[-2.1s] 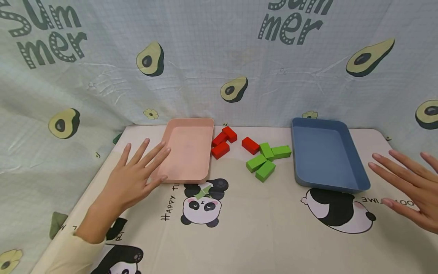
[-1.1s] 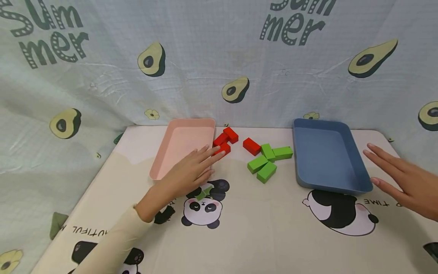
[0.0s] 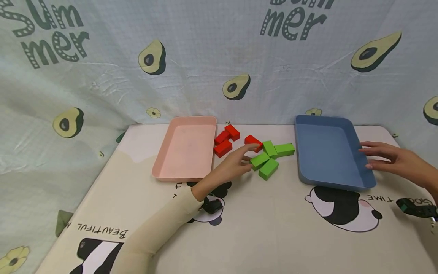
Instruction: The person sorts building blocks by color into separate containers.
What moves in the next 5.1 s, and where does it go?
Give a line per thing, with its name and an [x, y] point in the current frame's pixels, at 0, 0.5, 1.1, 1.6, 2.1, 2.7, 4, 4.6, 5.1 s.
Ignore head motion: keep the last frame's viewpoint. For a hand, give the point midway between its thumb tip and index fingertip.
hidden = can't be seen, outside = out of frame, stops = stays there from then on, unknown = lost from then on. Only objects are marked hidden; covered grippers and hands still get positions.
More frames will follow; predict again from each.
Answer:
green rectangular block: [260, 161] [260, 161] [260, 164] [261, 163] [260, 161] [264, 157] [279, 153] [285, 154] [291, 153]
left hand: [252, 156] [255, 160] [258, 164] [259, 164] [261, 162] [264, 158] [280, 153] [286, 155] [292, 154]

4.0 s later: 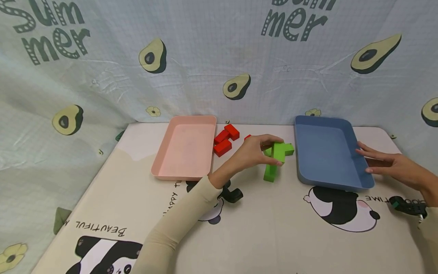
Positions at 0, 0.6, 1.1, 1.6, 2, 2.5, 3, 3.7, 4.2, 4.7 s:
green rectangular block: [279, 153] [285, 154] [291, 153] [297, 152] [302, 152] [307, 151] [312, 151] [325, 148] [330, 145] [336, 144]
left hand: [279, 153] [285, 156] [291, 154] [297, 153] [302, 153] [308, 153] [313, 152] [325, 149] [330, 146] [337, 143]

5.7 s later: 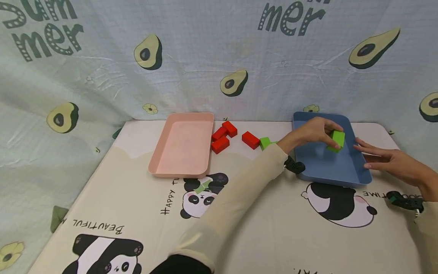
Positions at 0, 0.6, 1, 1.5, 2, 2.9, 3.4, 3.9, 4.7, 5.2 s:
green rectangular block: [337, 141] [334, 144] [335, 145] [328, 149] stops
left hand: [338, 140] [335, 143] [337, 143] [335, 138] [317, 139] [285, 158] [276, 162] [268, 163] [266, 170] [265, 165]

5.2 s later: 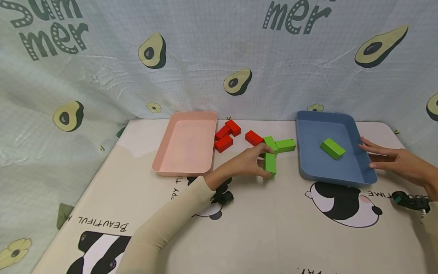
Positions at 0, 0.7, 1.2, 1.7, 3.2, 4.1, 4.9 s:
green rectangular block: [270, 164] [274, 158] [275, 168] [267, 163] [271, 154] [283, 153] [290, 152]
left hand: [269, 164] [273, 159] [281, 162] [272, 161] [272, 155] [283, 153] [290, 153]

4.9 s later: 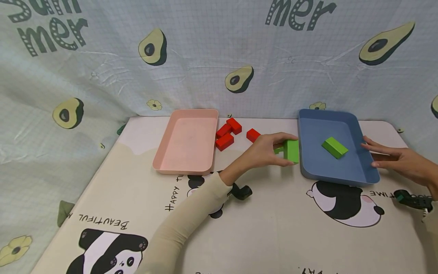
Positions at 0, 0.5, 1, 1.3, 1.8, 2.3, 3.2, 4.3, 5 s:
green rectangular block: [292, 151] [297, 149] [301, 149] [304, 149] [306, 147] [303, 145] [311, 141] [314, 139] [318, 136]
left hand: [292, 152] [297, 150] [302, 151] [305, 150] [307, 148] [305, 145] [312, 141] [316, 140] [319, 137]

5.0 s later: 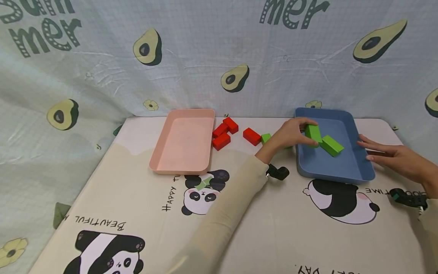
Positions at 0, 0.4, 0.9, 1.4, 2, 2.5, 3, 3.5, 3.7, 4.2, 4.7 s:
left hand: [315, 135] [316, 138] [317, 133] [319, 128] [316, 128] [314, 127] [286, 130] [265, 136] [265, 137] [268, 142] [268, 143]

